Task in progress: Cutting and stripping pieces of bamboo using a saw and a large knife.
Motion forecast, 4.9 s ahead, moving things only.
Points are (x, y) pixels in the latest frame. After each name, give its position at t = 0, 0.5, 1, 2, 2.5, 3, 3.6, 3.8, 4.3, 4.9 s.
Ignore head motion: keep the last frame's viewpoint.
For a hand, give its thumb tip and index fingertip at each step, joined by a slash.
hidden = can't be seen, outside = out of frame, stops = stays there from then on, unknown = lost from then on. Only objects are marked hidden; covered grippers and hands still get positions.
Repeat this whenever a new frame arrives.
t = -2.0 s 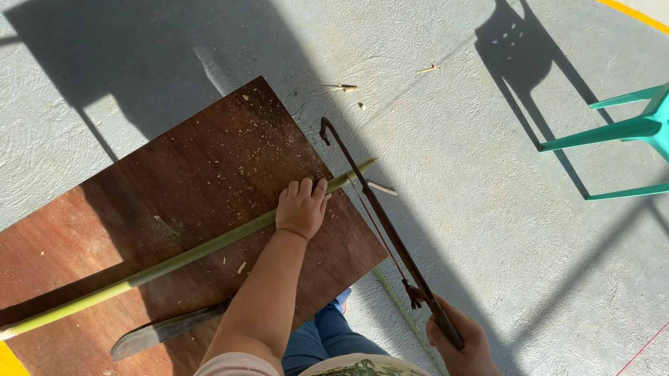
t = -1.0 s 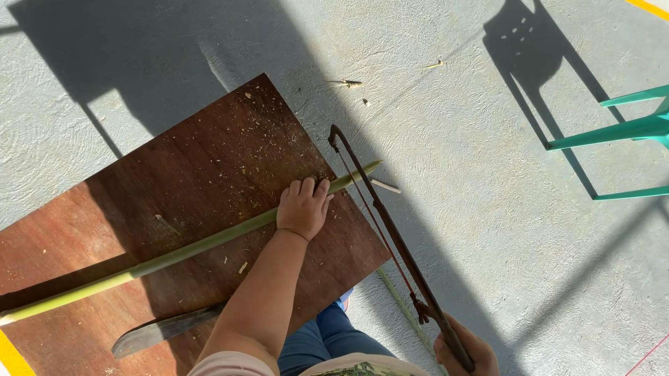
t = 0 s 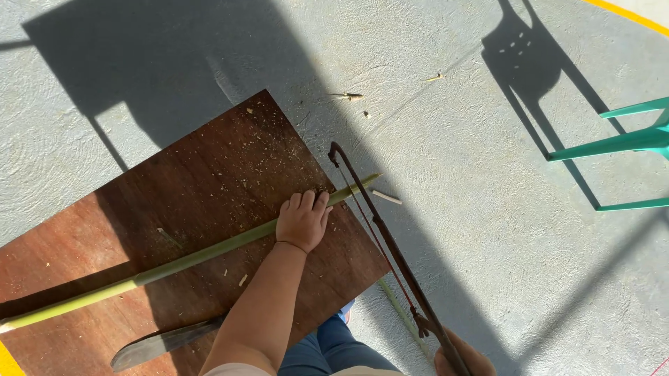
long green bamboo stalk: (181, 264) (186, 259) (187, 262) (184, 262) (184, 280) (184, 280) (181, 281) (181, 277) (171, 260) (170, 262)
rusty hacksaw with orange blade: (396, 253) (398, 250) (393, 238) (379, 220) (364, 218) (356, 191) (393, 227) (388, 235) (369, 243) (378, 242)
left hand: (327, 208)/(324, 193) (330, 207)/(326, 193) (331, 205)/(327, 192) (332, 206)/(327, 193) (325, 205)/(320, 193) (321, 201)/(315, 189) (320, 198)/(314, 186) (316, 198)/(311, 187) (327, 201)/(319, 198) (326, 202)/(319, 200)
right hand: (435, 345)/(438, 323) (445, 355)/(445, 328) (434, 333)/(434, 302) (415, 307)/(414, 274) (400, 311)/(401, 276) (393, 284)/(392, 252) (436, 339)/(435, 303) (432, 346)/(434, 308) (423, 346)/(425, 311) (432, 350)/(436, 320)

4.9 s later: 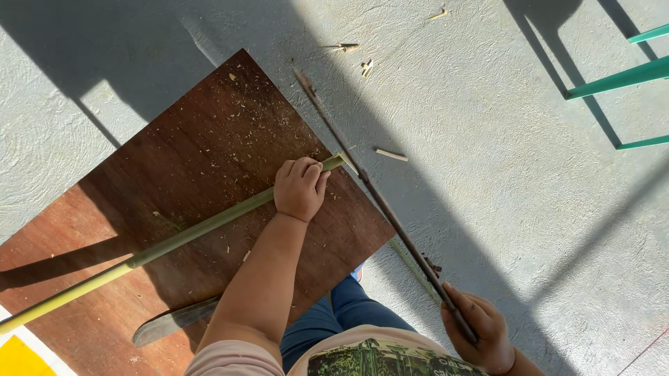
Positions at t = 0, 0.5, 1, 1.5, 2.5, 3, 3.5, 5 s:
long green bamboo stalk: (172, 243) (170, 246) (168, 249) (163, 242) (171, 266) (170, 262) (170, 257) (167, 254)
rusty hacksaw with orange blade: (384, 208) (358, 226) (358, 224) (326, 127) (372, 200) (364, 186) (378, 198) (373, 194)
right hand: (444, 311)/(448, 282) (424, 313)/(419, 282) (421, 300)/(416, 274) (399, 238)/(397, 213) (418, 301)/(422, 269) (407, 286)/(411, 253) (422, 299)/(425, 265) (428, 292)/(428, 259)

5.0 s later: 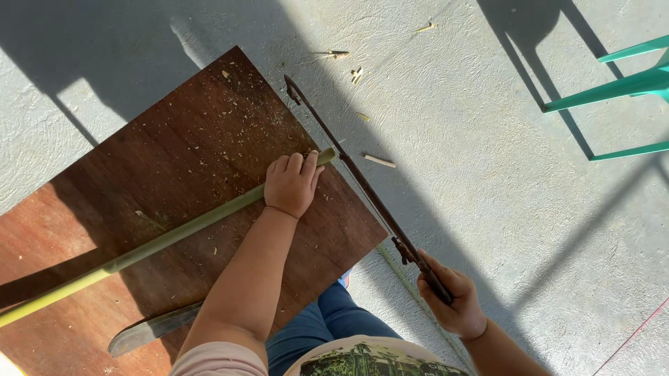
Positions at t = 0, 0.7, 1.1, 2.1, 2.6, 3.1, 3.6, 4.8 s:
long green bamboo stalk: (155, 245) (156, 234) (156, 239) (150, 233) stops
rusty hacksaw with orange blade: (367, 188) (379, 201) (363, 180) (369, 186) (379, 204) (369, 191) (365, 182) (368, 183)
left hand: (319, 166)/(311, 150) (325, 167)/(321, 152) (323, 168)/(320, 152) (325, 166)/(321, 153) (325, 169)/(320, 156) (327, 169)/(321, 156) (328, 172)/(322, 160) (325, 172)/(317, 152)
right hand: (421, 285)/(422, 251) (429, 303)/(431, 268) (411, 289)/(414, 250) (420, 289)/(420, 254) (429, 297)/(428, 262) (417, 288)/(418, 252) (413, 280)/(414, 245) (412, 274)/(415, 241)

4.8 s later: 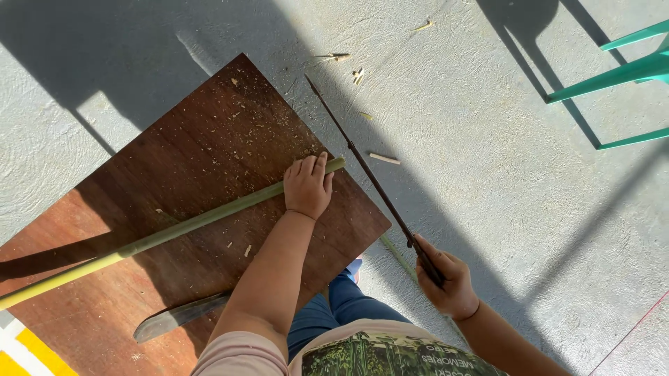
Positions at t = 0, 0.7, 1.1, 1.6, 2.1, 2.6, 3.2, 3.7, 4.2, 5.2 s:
long green bamboo stalk: (168, 234) (154, 260) (130, 274) (137, 359) (152, 328) (127, 329) (141, 324) (137, 343) outside (97, 346)
rusty hacksaw with orange blade: (373, 180) (357, 182) (320, 171) (298, 164) (252, 179) (278, 199) stops
large machete knife: (206, 306) (206, 306) (206, 306) (206, 306) (206, 306) (206, 306) (217, 327) (402, 309) (354, 275) (374, 308)
left hand: (331, 172)/(324, 152) (302, 192)/(294, 173) (238, 194)/(221, 181) (217, 254)/(196, 243) (194, 245)/(182, 242) (207, 228)/(195, 232) (222, 232)/(203, 228) (233, 248)/(211, 240) (267, 305)/(243, 304) (179, 322)/(172, 320)
right hand: (418, 268)/(420, 235) (396, 258)/(395, 229) (362, 246)/(360, 221) (332, 244)/(322, 229) (320, 246)/(305, 227) (266, 300)/(247, 287) (264, 296)/(256, 283) (431, 308)/(439, 295) (352, 291)/(355, 284) (357, 315)/(366, 300)

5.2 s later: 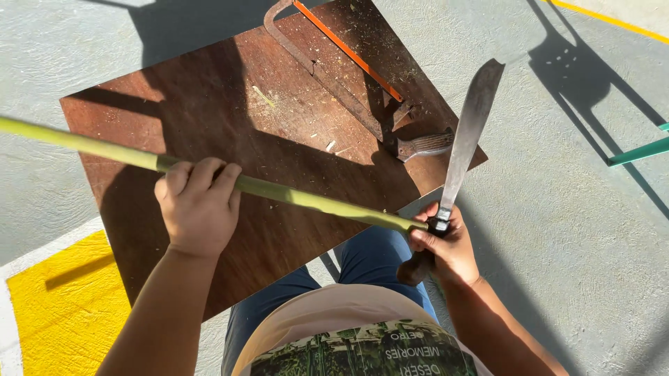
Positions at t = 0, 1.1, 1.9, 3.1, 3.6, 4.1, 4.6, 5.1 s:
long green bamboo stalk: (162, 163) (231, 76) (225, 72) (224, 68) (223, 72) (217, 101) (221, 110) (221, 110)
large machete knife: (457, 169) (304, 185) (297, 243) (465, 190) (461, 187) (402, 216) (297, 262) (282, 262)
left hand: (237, 185)/(238, 169) (297, 182)/(307, 172) (250, 163)/(272, 153) (253, 173)/(278, 164) (250, 174)/(276, 166) (229, 167)/(260, 166) stops
right hand: (417, 233)/(429, 215) (336, 261)/(345, 225) (340, 255)/(338, 224) (408, 212)/(426, 222) (407, 212)/(423, 220) (401, 238)/(403, 229) (315, 277)/(325, 242) (300, 277)/(278, 237)

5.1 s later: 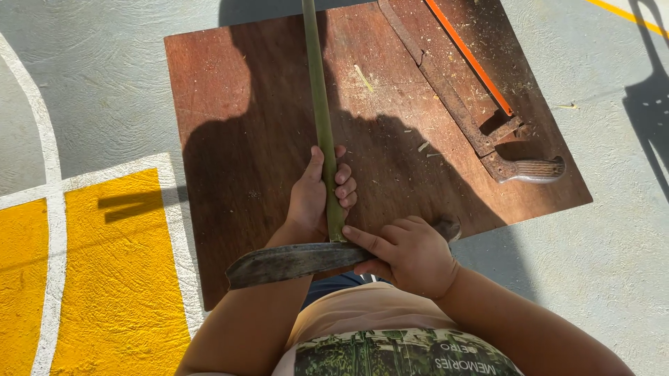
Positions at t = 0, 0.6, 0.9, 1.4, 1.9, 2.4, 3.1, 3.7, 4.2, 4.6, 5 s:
large machete knife: (337, 255) (334, 256) (333, 255) (333, 253) (333, 250) (331, 247) (339, 251) (337, 248) (354, 183) (449, 40) (379, 146)
left hand: (310, 147)/(341, 153) (313, 147)/(345, 153) (313, 147)/(344, 153) (310, 147)/(341, 152) (309, 148)/(340, 152) (311, 151)/(342, 153) (316, 150)/(346, 152) (315, 151)/(345, 153) (326, 156)/(349, 156) (322, 151)/(351, 154) (311, 149)/(342, 151)
right hand: (358, 277)/(347, 231) (359, 277)/(347, 232) (358, 276)/(346, 233) (355, 273)/(344, 233) (352, 270)/(344, 232) (350, 267)/(350, 228) (366, 275)/(356, 229) (359, 269)/(353, 230) (382, 209)/(371, 184) (461, 82)/(451, 59) (398, 166)/(408, 119)

